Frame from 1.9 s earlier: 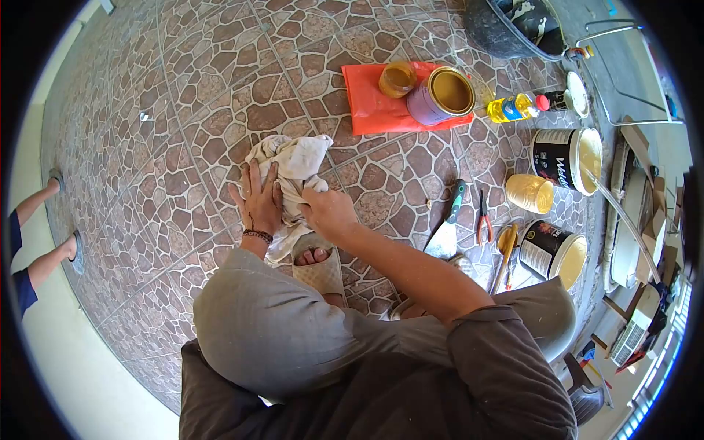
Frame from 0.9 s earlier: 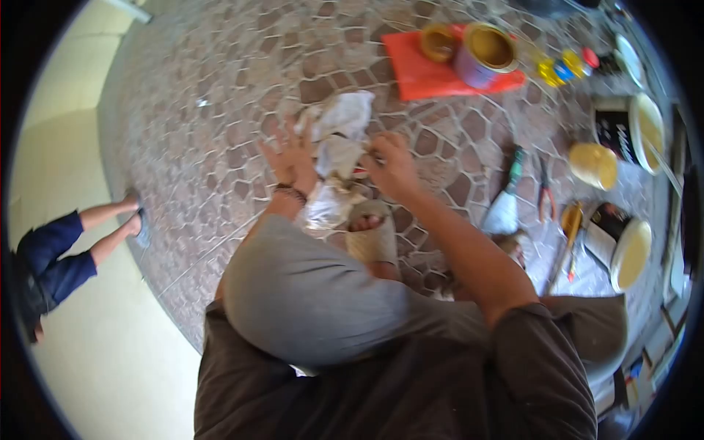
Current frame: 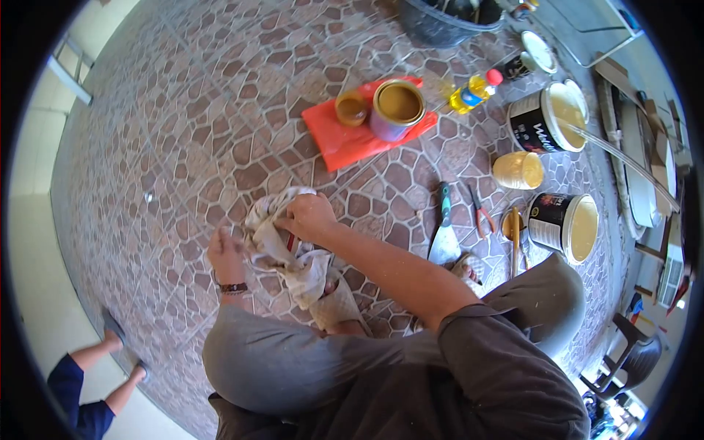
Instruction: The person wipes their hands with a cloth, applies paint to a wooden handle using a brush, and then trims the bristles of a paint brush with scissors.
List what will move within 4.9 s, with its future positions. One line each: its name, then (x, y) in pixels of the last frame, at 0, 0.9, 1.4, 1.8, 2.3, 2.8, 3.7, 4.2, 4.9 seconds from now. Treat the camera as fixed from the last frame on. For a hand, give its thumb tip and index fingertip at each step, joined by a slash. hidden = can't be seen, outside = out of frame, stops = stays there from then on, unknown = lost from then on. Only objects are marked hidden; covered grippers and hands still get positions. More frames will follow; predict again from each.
stained white cloth: (286, 244) (398, 224) (403, 224) (406, 219) (422, 233) (435, 229) (431, 226) (424, 232) (425, 236)
left hand: (226, 228)/(230, 219) (378, 201)/(401, 183) (366, 209)/(374, 201) (379, 225)/(377, 213) (451, 196)/(430, 196) (442, 183)/(434, 185) (434, 188)/(429, 190) (438, 192)/(428, 195) (445, 193)/(444, 192)
right hand: (290, 219)/(292, 216) (429, 238)/(411, 199) (452, 179)/(444, 181) (461, 187)/(449, 169) (458, 187)/(454, 202) (453, 192)/(448, 188) (447, 200)/(447, 203) (516, 135)/(519, 110) (442, 214)/(438, 189)

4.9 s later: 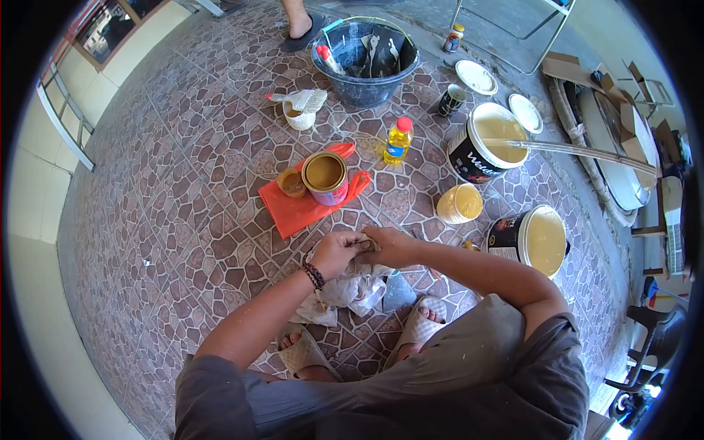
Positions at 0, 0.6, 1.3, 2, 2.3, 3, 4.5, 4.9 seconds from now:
stained white cloth: (352, 284) (360, 260) (363, 279) (357, 255) (362, 274) (354, 252) (361, 277) (348, 258)
left hand: (366, 244)/(368, 243) (356, 218)/(360, 220) (328, 181)/(385, 166) (297, 172)/(342, 149) (354, 189)/(360, 166) (284, 168)/(328, 153) (361, 214)/(371, 226) (375, 218)/(388, 226)
right hand: (359, 263)/(362, 241) (390, 211)/(387, 208) (380, 184)/(378, 180) (391, 175)/(389, 176) (373, 193)/(376, 191) (402, 185)/(391, 193) (373, 218)/(375, 223) (382, 207)/(382, 211)

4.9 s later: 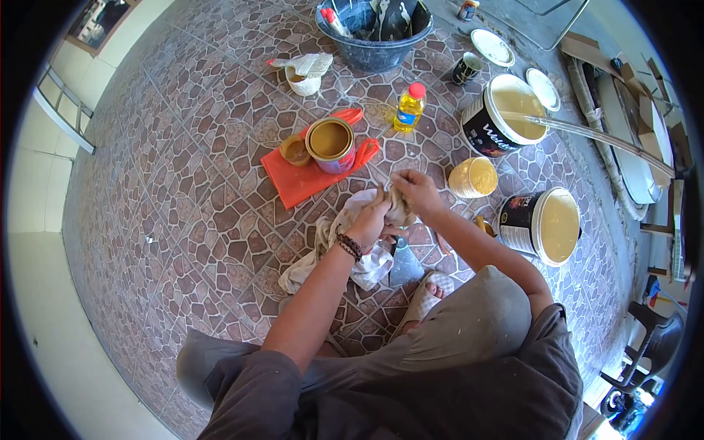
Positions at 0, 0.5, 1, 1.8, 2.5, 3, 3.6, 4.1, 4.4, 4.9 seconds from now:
stained white cloth: (354, 231) (337, 243) (365, 249) (325, 256) (338, 241) (343, 235) (341, 237) (342, 238) (342, 240) (343, 252)
small clear cup of brown varnish: (295, 151) (295, 151) (295, 151) (295, 151) (295, 151) (277, 147) (275, 156) stops
left hand: (384, 189)/(398, 198) (360, 177)/(383, 184) (323, 188)/(360, 194) (329, 186)/(371, 201) (307, 164)/(282, 134) (288, 159)/(277, 139) (289, 168)/(274, 148) (288, 170)/(263, 151) (236, 184)/(226, 185) (341, 219)/(351, 224)
right hand: (391, 178)/(391, 182) (378, 216)/(388, 222) (385, 220)/(388, 215) (361, 240)/(365, 231) (371, 233)/(381, 232) (370, 231)/(382, 231) (369, 235)/(383, 233) (370, 235)/(381, 233) (368, 234)/(378, 230) (362, 212)/(370, 212)

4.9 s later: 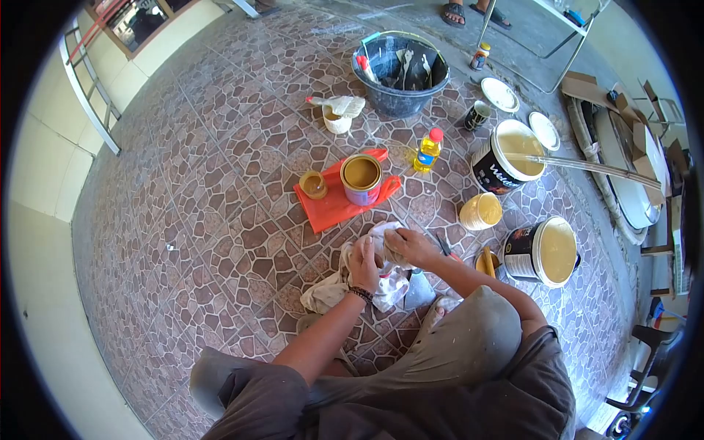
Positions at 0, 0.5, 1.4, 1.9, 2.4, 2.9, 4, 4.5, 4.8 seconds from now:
stained white cloth: (368, 269) (363, 263) (368, 261) (367, 258) (393, 261) (402, 258) (402, 259) (393, 262) (381, 255)
left hand: (369, 240)/(377, 246) (384, 235)/(411, 247) (388, 220)/(418, 233) (397, 218)/(421, 233) (395, 226)/(400, 236) (361, 192)/(415, 197) (413, 215)/(400, 230) (404, 209)/(404, 212) (422, 226)/(437, 232)
right hand: (388, 234)/(393, 237) (392, 258)/(397, 251) (403, 241)/(409, 244) (407, 225)/(410, 232) (428, 214)/(420, 211) (448, 191)/(444, 198) (436, 208)/(429, 194) (435, 203)/(439, 193) (422, 196)/(405, 201)

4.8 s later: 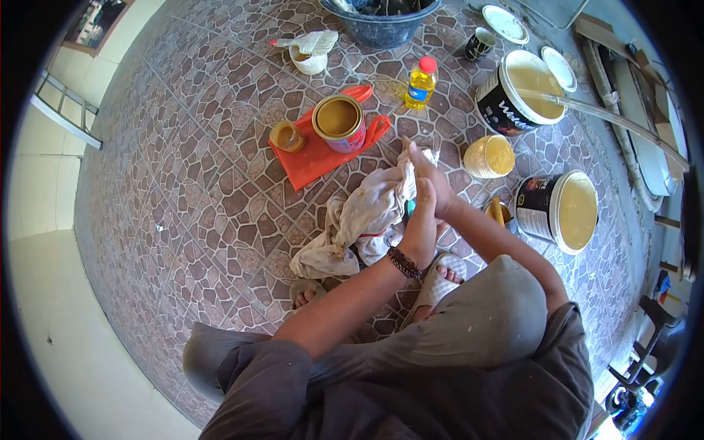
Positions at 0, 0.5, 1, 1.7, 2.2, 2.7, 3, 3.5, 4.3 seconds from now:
long wooden handle: (498, 214) (498, 214) (498, 214) (500, 244) (502, 253) (527, 239) (521, 234) (519, 169) (307, 131)
left hand: (414, 180)/(436, 185) (425, 159)/(409, 83) (379, 149)/(405, 116) (317, 224)/(330, 218) (309, 223)/(319, 215) (361, 231)/(366, 221) (395, 246)/(396, 236) (539, 189)/(532, 181) (295, 132)/(311, 131)
right hand: (412, 144)/(393, 148) (470, 84)/(459, 68) (471, 222)/(450, 213) (505, 281)/(513, 275) (503, 291)/(506, 285) (521, 280)/(509, 271) (517, 275)/(506, 269) (533, 195)/(522, 175) (514, 251)/(525, 243)

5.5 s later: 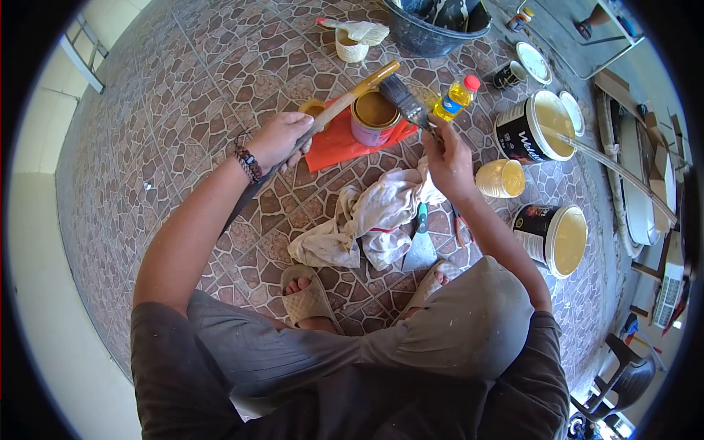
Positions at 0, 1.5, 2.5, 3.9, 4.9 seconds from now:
long wooden handle: (303, 137) (278, 141) (289, 143) (283, 142) (283, 174)
black-bristled paint brush with red-tipped handle: (414, 110) (403, 109) (410, 101) (403, 99) (400, 104)
left hand: (309, 118)/(313, 133) (275, 133)/(277, 151) (294, 145)/(291, 135) (285, 146)/(280, 139) (291, 147)/(305, 167)
right hand: (426, 138)/(431, 122) (422, 128)/(414, 125) (422, 121)/(422, 107) (416, 127)/(418, 108) (416, 135)/(416, 116)

